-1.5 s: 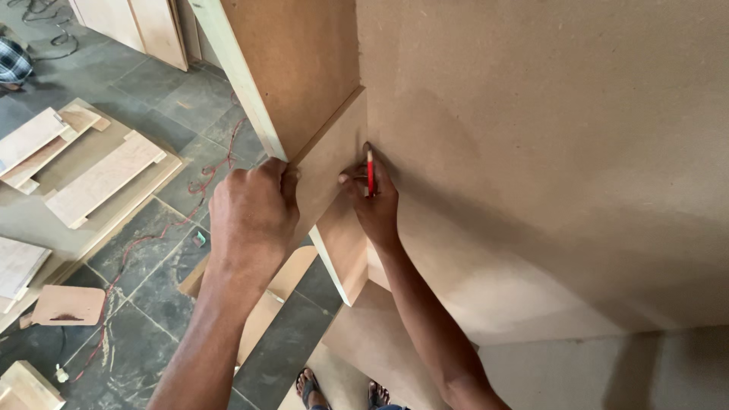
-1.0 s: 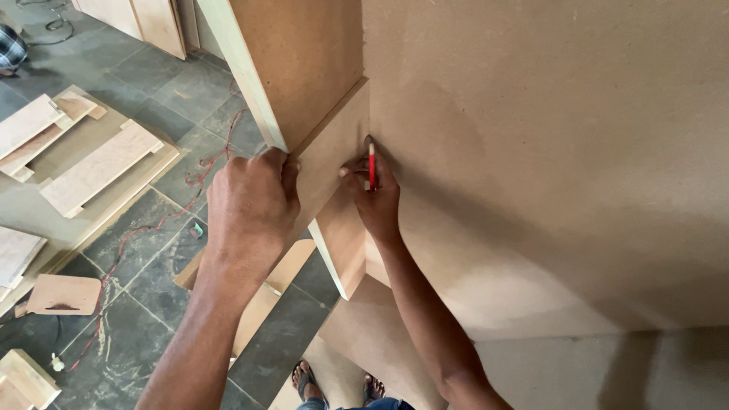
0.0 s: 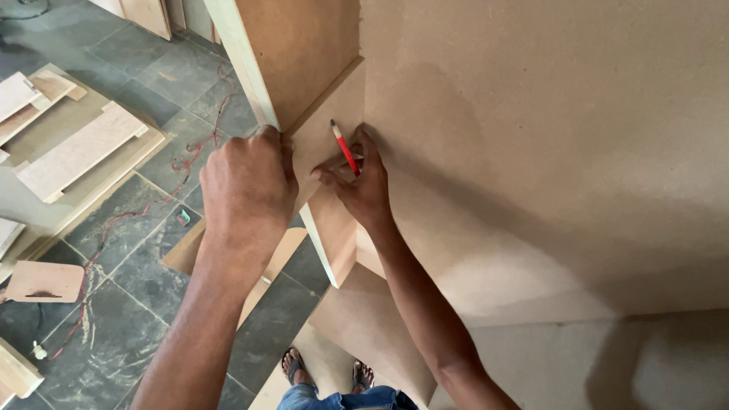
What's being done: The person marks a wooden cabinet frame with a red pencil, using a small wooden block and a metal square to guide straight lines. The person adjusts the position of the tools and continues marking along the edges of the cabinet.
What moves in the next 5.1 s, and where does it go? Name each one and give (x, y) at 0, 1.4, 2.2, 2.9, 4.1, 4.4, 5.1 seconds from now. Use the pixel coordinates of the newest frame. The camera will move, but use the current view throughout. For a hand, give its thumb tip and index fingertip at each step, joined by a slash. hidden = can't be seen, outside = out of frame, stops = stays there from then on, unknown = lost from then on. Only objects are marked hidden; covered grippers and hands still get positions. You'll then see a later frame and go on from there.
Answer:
red pencil: (346, 150) (369, 134) (396, 90) (352, 129) (425, 117) (361, 166) (363, 154)
small flat wooden board: (310, 162) (295, 181) (294, 179) (290, 179) (301, 173) (307, 165) (302, 159)
left hand: (286, 144)/(273, 157) (300, 149)/(274, 130) (303, 148)/(272, 127) (297, 144)/(273, 130) (304, 144)/(274, 126) (310, 141)/(278, 122) (302, 134)/(282, 133)
right hand: (317, 173)/(360, 127) (368, 159)/(363, 135) (390, 88)/(377, 78) (338, 122)/(318, 129) (429, 119)/(408, 117) (327, 187)/(356, 148) (320, 172)/(357, 130)

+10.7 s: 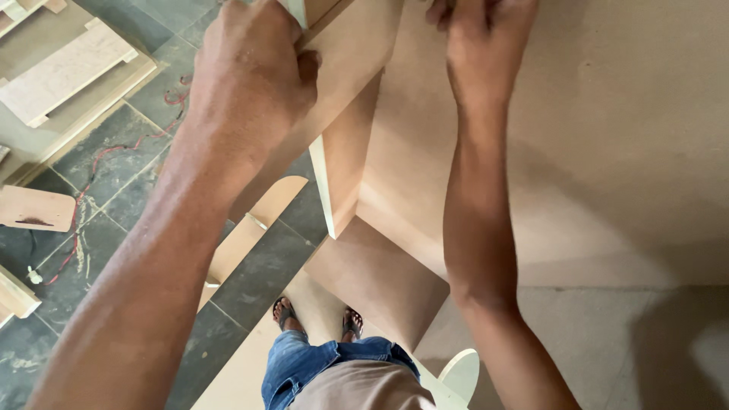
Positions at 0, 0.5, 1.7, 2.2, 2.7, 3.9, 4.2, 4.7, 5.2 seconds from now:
red pencil: hidden hidden hidden (541, 16) (404, 164) (356, 205) (370, 161) (359, 128) (360, 142)
small flat wooden board: (319, 100) (317, 105) (317, 105) (315, 102) (323, 139) (274, 182) (324, 161) (326, 132) (325, 146)
left hand: (307, 63)/(289, 64) (308, 65)/(289, 62) (304, 64)/(284, 62) (306, 44)/(298, 30) (306, 146)/(295, 159) (266, 190)/(262, 192) (317, 154)/(311, 153) (324, 122)/(316, 126) (323, 133)/(318, 135)

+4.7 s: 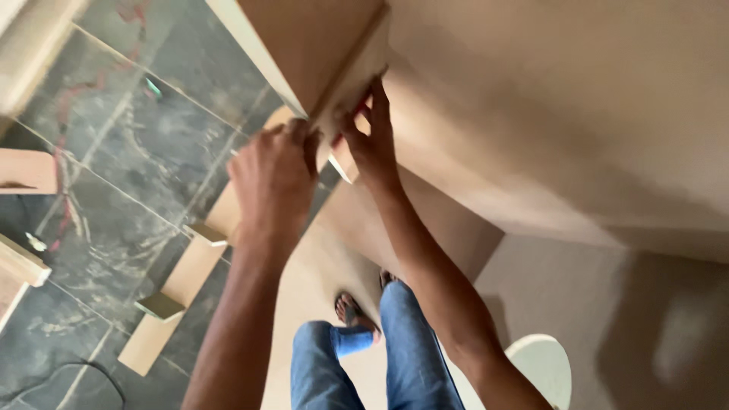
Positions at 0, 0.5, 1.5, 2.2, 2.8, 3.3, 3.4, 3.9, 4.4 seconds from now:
red pencil: (358, 109) (362, 127) (366, 125) (364, 127) (365, 124) (366, 122) (367, 120) (372, 117) (373, 115)
small flat wooden board: (319, 131) (322, 150) (324, 149) (321, 163) (322, 157) (322, 154) (322, 150) (325, 142) (325, 137)
left hand: (317, 130)/(307, 134) (318, 150)/(311, 148) (319, 168)/(312, 164) (315, 168)/(313, 158) (319, 163)/(315, 157) (317, 161)/(312, 159) (318, 159)/(312, 157) (320, 156)/(311, 158) (319, 152)/(312, 150)
right hand: (338, 110)/(374, 72) (339, 132)/(375, 91) (340, 128)/(381, 86) (342, 129)/(373, 84) (342, 126)/(378, 82) (340, 123)/(377, 77) (340, 123)/(378, 77) (342, 119)/(381, 73) (343, 117)/(381, 71)

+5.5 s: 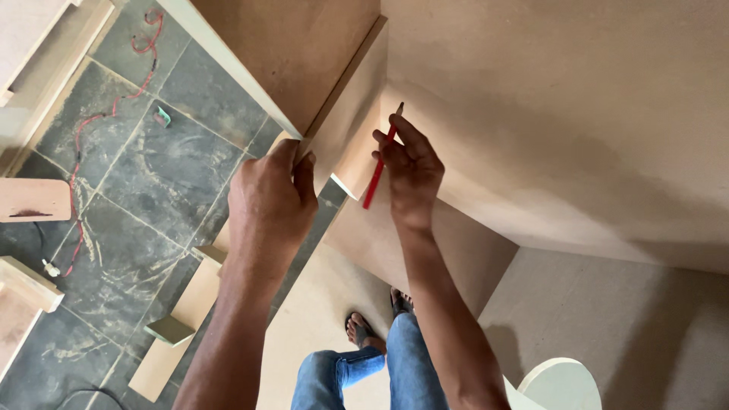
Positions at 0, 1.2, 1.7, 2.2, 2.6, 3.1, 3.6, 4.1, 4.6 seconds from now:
red pencil: (383, 156) (377, 150) (350, 197) (386, 119) (386, 199) (371, 130) stops
small flat wooden board: (319, 146) (306, 150) (303, 149) (309, 156) (307, 158) (301, 142) (302, 144) (308, 143) (311, 145)
left hand: (307, 157)/(302, 159) (301, 161)/(301, 158) (303, 165)/(299, 159) (306, 165)/(302, 162) (300, 162)/(302, 154) (297, 143)/(293, 144) (299, 145)/(293, 154) (303, 141)/(297, 148) (307, 140)/(297, 155)
right hand: (387, 146)/(398, 120) (352, 114)/(344, 109) (323, 165)/(318, 161) (368, 67)/(362, 70) (372, 170)/(368, 153) (359, 108)/(383, 77) (353, 110)/(379, 79) (355, 102)/(383, 75) (357, 106)/(382, 74)

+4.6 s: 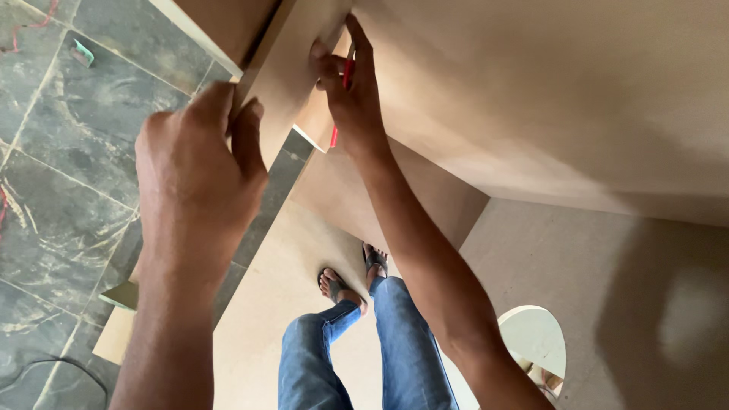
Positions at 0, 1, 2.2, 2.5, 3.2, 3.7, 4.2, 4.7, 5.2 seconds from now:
red pencil: (344, 93) (375, 54) (367, 108) (365, 118) (358, 85) (359, 82) (357, 82) (359, 79) (379, 71)
small flat wooden board: (264, 108) (268, 183) (258, 209) (278, 159) (275, 109) (274, 103) (272, 103) (271, 99) (263, 93)
left hand: (253, 101)/(242, 122) (255, 195)/(248, 189) (247, 226)/(241, 216) (266, 168)/(259, 167) (265, 111)/(250, 123) (264, 113)/(253, 116) (261, 107)/(251, 115) (261, 106)/(251, 117) (245, 99)/(238, 115)
right hand: (322, 57)/(351, 15) (361, 38)/(362, 1) (349, 45)/(343, 10) (346, 85)/(364, 49) (325, 53)/(368, 0) (323, 50)/outside (321, 50)/(358, 1) (321, 46)/(343, 6) (363, 73)/(377, 11)

